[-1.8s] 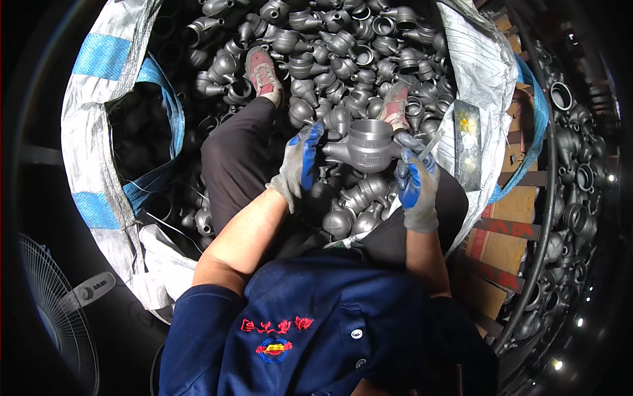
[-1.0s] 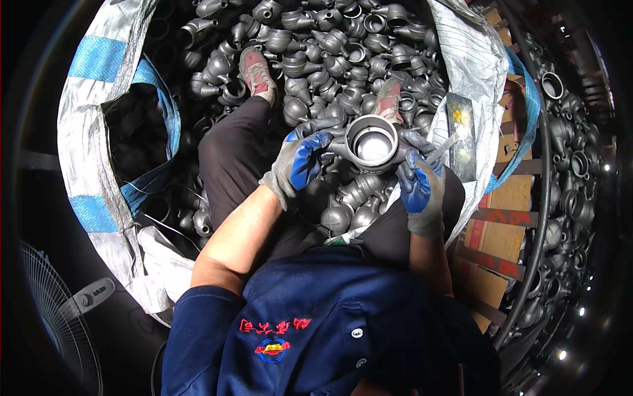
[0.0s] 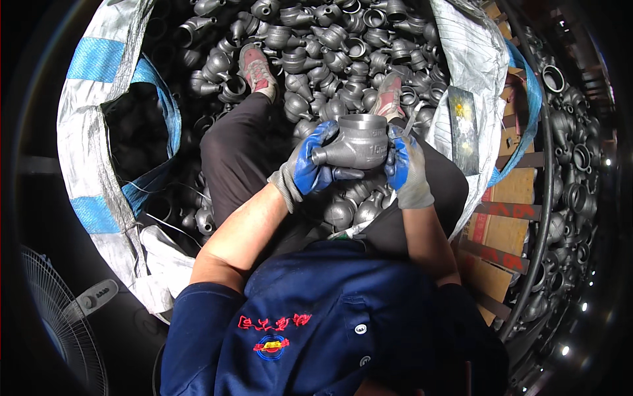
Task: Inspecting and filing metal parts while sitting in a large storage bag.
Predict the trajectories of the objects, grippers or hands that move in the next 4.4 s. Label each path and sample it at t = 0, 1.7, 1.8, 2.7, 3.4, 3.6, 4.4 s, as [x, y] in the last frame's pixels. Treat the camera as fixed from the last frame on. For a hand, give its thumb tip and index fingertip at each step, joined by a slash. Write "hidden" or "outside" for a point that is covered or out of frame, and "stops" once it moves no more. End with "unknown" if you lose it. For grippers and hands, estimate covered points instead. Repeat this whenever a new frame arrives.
grey cast metal valve body: [360, 143] [351, 146] [351, 145] [360, 156] [353, 147] [345, 141] [341, 143]
thin flat metal file: [410, 121] [406, 141] [407, 140] [435, 114] [399, 134] [379, 145] [369, 155]
left hand: [332, 121]/[363, 128] [324, 117]/[343, 119] [324, 117]/[344, 119] [340, 135]/[363, 136] [344, 152]/[359, 138] [336, 148]/[350, 133] [342, 148]/[344, 118]
right hand: [398, 128]/[388, 128] [387, 157]/[385, 138] [386, 159]/[385, 138] [406, 137]/[403, 118] [399, 161]/[405, 127] [394, 186]/[392, 153] [394, 187]/[388, 168]

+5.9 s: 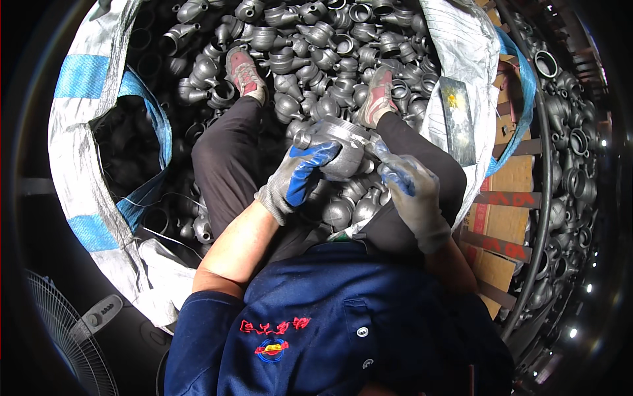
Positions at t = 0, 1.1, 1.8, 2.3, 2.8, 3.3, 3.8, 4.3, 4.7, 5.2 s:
thin flat metal file: [368, 145] [364, 146] [365, 141] [369, 150] [374, 150] [364, 145] [365, 147] [365, 144] [362, 157] [359, 161]
left hand: [336, 150]/[349, 139] [334, 150]/[342, 131] [337, 146]/[346, 132] [339, 153]/[331, 115] [335, 149]/[343, 128] [334, 151]/[341, 126] [336, 150]/[352, 139] [334, 147]/[342, 127] [335, 150]/[338, 121] [336, 151]/[335, 120]

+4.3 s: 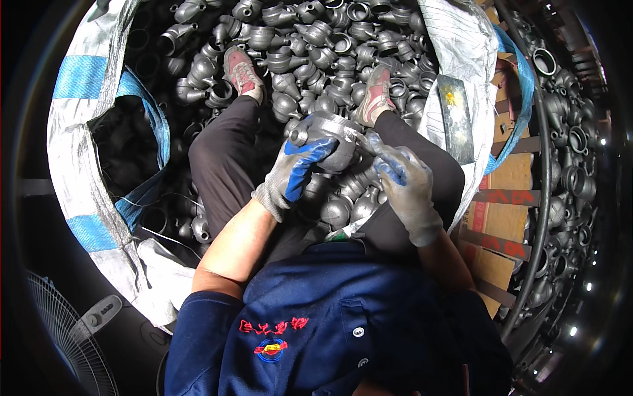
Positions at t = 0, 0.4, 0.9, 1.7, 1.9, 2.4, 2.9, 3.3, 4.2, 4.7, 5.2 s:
grey cast metal valve body: [331, 142] [333, 143] [333, 144] [337, 150] [340, 154] [340, 153] [340, 153] [341, 150] [333, 151] [324, 140] [324, 143]
thin flat metal file: [362, 142] [359, 155] [356, 159] [377, 139] [393, 131] [381, 142] [380, 144] [421, 152] [421, 139] [460, 154] [458, 154]
left hand: [331, 145]/[339, 126] [332, 148]/[335, 120] [333, 149]/[332, 118] [344, 166]/[339, 119] [334, 162]/[342, 132] [335, 160]/[342, 130] [334, 161]/[342, 127] [336, 157]/[347, 135] [311, 155]/[329, 137] [295, 144]/[315, 129] [307, 162]/[313, 140]
right hand: [376, 168]/[375, 151] [387, 178]/[380, 157] [382, 186]/[375, 161] [364, 157]/[365, 140] [369, 163]/[364, 147] [363, 169]/[358, 146] [362, 171]/[356, 146] [389, 167]/[386, 144] [401, 169]/[413, 134] [460, 163]/[462, 152] [458, 163]/[458, 156]

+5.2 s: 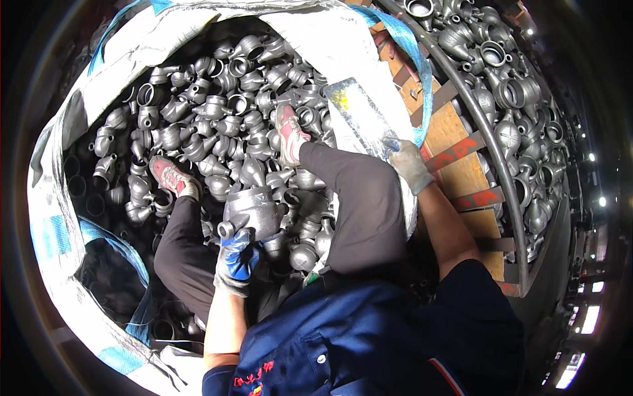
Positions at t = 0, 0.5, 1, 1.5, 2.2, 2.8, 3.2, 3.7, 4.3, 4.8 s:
thin flat metal file: [386, 143] [323, 171] [277, 201] [278, 196] [276, 198] [280, 206] [277, 201] [279, 203] stops
left hand: [245, 236]/[242, 214] [277, 229]/[238, 182] [277, 235]/[236, 184] [276, 230]/[237, 185] [278, 228]/[238, 186] [277, 228]/[236, 187] [275, 224]/[230, 187] [274, 224]/[232, 188] [279, 230]/[233, 187] [280, 229]/[229, 187]
right hand: [390, 151]/[387, 144] [357, 186]/[340, 177] [315, 211]/[298, 198] [313, 213]/[297, 197] [306, 214]/[292, 200] [311, 218]/[296, 204] [304, 214]/[291, 200] [306, 217]/[293, 203] stops

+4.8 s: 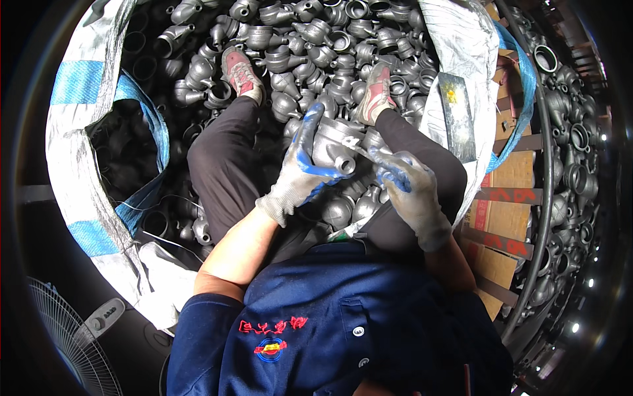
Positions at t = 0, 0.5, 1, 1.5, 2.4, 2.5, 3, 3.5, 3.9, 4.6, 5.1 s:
grey cast metal valve body: [336, 148] [338, 145] [339, 147] [340, 149] [343, 151] [343, 151] [345, 154] [346, 158] stops
thin flat metal file: [361, 151] [366, 150] [369, 153] [372, 151] [371, 160] [374, 159] [373, 159] [365, 166] [395, 137] [391, 141] [386, 141]
left hand: [350, 174]/[318, 107] [350, 174]/[323, 108] [351, 175]/[325, 109] [352, 178]/[330, 111] [349, 187]/[337, 116] [350, 180]/[334, 114] [353, 181]/[338, 117] [350, 188]/[341, 120] [357, 192]/[348, 119] [353, 191]/[343, 119] [353, 191]/[338, 118]
right hand: [384, 176]/[381, 157] [392, 175]/[386, 156] [397, 177]/[390, 159] [403, 177]/[392, 162] [405, 184]/[390, 167] [405, 187]/[393, 169] [402, 183]/[390, 165] [390, 180]/[377, 159] [382, 167]/[374, 148] [370, 166]/[366, 154] [363, 166]/[362, 150]

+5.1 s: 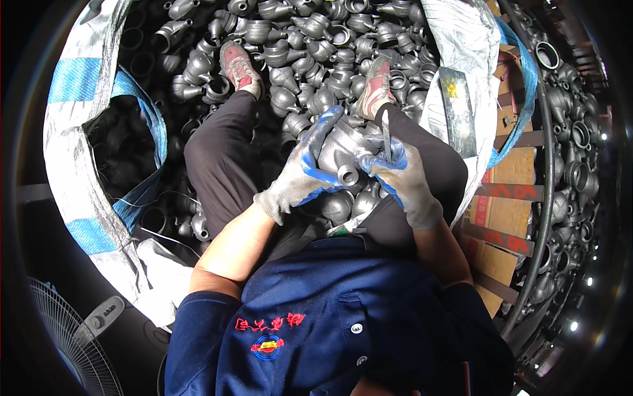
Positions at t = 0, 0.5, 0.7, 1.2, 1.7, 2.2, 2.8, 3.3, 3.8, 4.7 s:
thin flat metal file: [386, 135] [397, 128] [396, 128] [394, 126] [377, 136] [392, 152] [407, 151] [371, 150] [387, 139] [403, 144]
left hand: [352, 186]/[337, 112] [351, 178]/[333, 111] [355, 180]/[339, 114] [351, 177]/[333, 111] [352, 178]/[337, 114] [350, 168]/[333, 109] [340, 159]/[332, 111] [349, 168]/[333, 109] [335, 160]/[345, 119] [334, 132]/[349, 122]
right hand: [363, 160]/[362, 144] [372, 153]/[368, 137] [373, 154]/[366, 137] [378, 153]/[365, 136] [360, 155]/[365, 137] [373, 173]/[371, 153] [385, 163]/[382, 149] [358, 173]/[357, 145] [384, 161]/[383, 167] [390, 159]/[384, 155]

